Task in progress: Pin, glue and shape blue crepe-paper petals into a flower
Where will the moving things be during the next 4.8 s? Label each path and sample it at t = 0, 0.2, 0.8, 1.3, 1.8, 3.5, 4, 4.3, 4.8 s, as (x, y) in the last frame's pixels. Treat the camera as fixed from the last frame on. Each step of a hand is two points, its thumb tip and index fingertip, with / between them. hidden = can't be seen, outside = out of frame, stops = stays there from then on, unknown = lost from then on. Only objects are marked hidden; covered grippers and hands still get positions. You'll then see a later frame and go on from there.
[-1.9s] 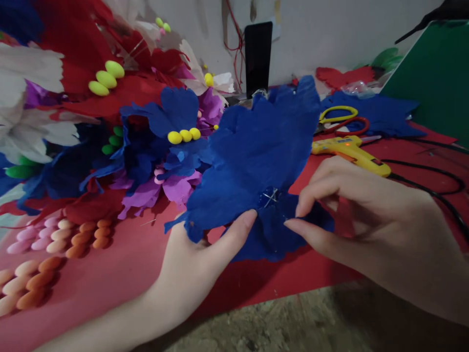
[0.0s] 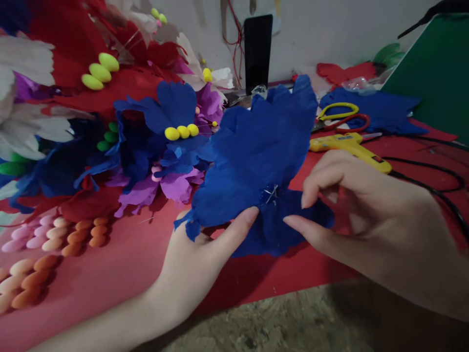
blue crepe-paper petal piece with pinned center: (264, 183) (268, 187) (273, 192) (260, 180) (267, 186) (261, 183) (261, 183) (262, 184) (262, 197)
left hand: (251, 211)/(254, 233) (253, 216)/(259, 210) (259, 221)/(265, 232) (250, 206)/(258, 211) (252, 216)/(259, 213) (252, 207)/(258, 200) (253, 208)/(260, 200) (252, 204)/(257, 195) (257, 204)/(257, 194)
right hand: (292, 211)/(311, 212) (290, 213)/(305, 216) (291, 218)/(299, 219) (295, 218)/(307, 229) (286, 209)/(290, 210) unknown

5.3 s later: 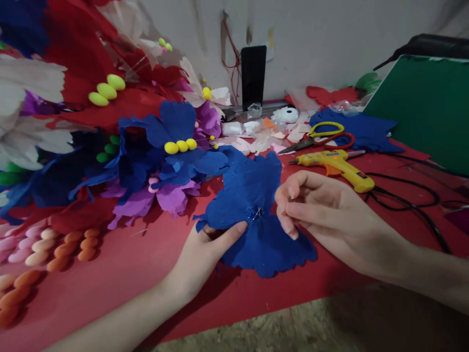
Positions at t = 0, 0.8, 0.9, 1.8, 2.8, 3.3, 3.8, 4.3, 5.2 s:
blue crepe-paper petal piece with pinned center: (255, 212) (237, 191) (238, 187) (277, 210) (254, 205) stops
left hand: (249, 221)/(249, 213) (243, 217)/(242, 205) (235, 219)/(240, 211) (251, 235)/(244, 224) (263, 248)/(265, 251) (251, 239)/(256, 257) (269, 259)/(273, 265) (255, 256)/(265, 269) (250, 234)/(250, 249)
right hand: (284, 209)/(295, 205) (294, 199)/(304, 202) (297, 190)/(305, 194) (318, 144)/(321, 152) (258, 252)/(285, 278) (260, 253)/(297, 296) (258, 261)/(278, 288) (261, 261)/(292, 298) (265, 235)/(268, 257)

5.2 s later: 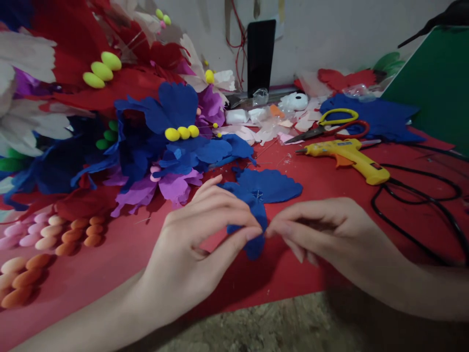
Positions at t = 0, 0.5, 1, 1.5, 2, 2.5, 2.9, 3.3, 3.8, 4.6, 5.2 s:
blue crepe-paper petal piece with pinned center: (258, 195) (255, 199) (258, 205) (262, 209) (265, 214) (265, 210) (276, 192) (271, 155) (284, 177) (290, 171) (311, 144)
left hand: (255, 224)/(255, 239) (207, 203)/(207, 220) unknown
right hand: (272, 225)/(274, 248) (273, 193)/(273, 172) (277, 210)/(284, 185) (283, 215)/(281, 188) (284, 222)/(284, 194) (280, 217)/(284, 187) (315, 129)/(309, 132) (265, 206)/(276, 227) (269, 215)/(259, 239) (277, 203)/(275, 228) (289, 174)/(291, 192)

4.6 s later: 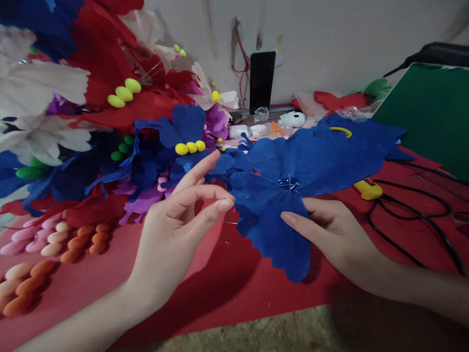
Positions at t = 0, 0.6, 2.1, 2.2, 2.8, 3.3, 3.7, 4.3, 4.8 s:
blue crepe-paper petal piece with pinned center: (289, 188) (307, 164) (294, 185) (288, 192) (297, 183) (283, 197) (285, 193) (295, 185) (278, 199)
left hand: (226, 201)/(231, 212) (226, 195)/(227, 211) (254, 218)/(254, 221) (258, 226)/(261, 230) (242, 216)/(246, 216) (251, 217)/(251, 225) (243, 218)/(244, 231) (228, 208)/(234, 216) (253, 217)/(252, 217)
right hand: (278, 216)/(276, 240) (289, 189)/(291, 206) (276, 221)/(280, 242) (271, 228)/(278, 250) (285, 211)/(287, 234) (272, 231)/(273, 256) (276, 223)/(276, 251) (286, 214)/(288, 242) (270, 229)/(271, 253)

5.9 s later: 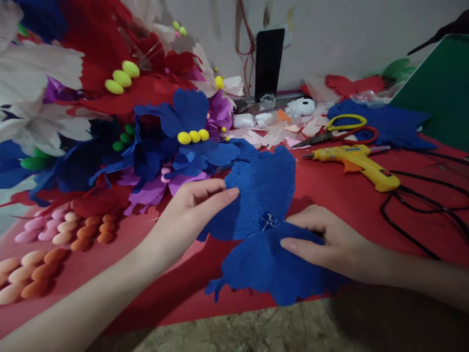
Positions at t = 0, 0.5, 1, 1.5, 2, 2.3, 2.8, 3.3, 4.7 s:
left hand: (242, 196)/(238, 207) (248, 206)/(248, 209) (245, 204)/(245, 202) (238, 196)/(237, 208) (241, 195)/(241, 197) (239, 194)/(240, 205) (241, 197)/(243, 207) (247, 205)/(245, 206) (241, 201)/(244, 213)
right hand: (278, 244)/(303, 255) (280, 245)/(309, 256) (280, 252)/(316, 261) (280, 243)/(312, 253) (281, 247)/(318, 259) (278, 248)/(316, 258) (281, 245)/(320, 256) (281, 246)/(321, 256) (278, 253)/(317, 266)

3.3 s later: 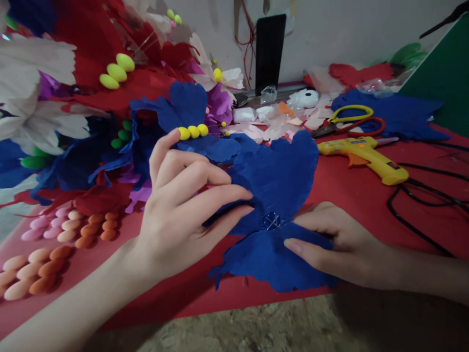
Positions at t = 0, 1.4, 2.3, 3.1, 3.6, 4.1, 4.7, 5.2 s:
blue crepe-paper petal piece with pinned center: (273, 220) (269, 229) (317, 209) (311, 193) (300, 222) (303, 215) (304, 209) (304, 220)
left hand: (247, 201)/(246, 202) (241, 196)/(245, 209) (213, 178)/(222, 228) (247, 187)/(238, 196) (273, 223)/(273, 217) (261, 215)/(250, 232) (229, 191)/(230, 204) unknown
right hand: (283, 242)/(326, 252) (281, 250)/(321, 262) (306, 176)/(292, 175) (324, 185)/(322, 189) (324, 211)/(310, 222) (319, 206)/(317, 209) (314, 202)/(316, 205) (316, 212)/(315, 215)

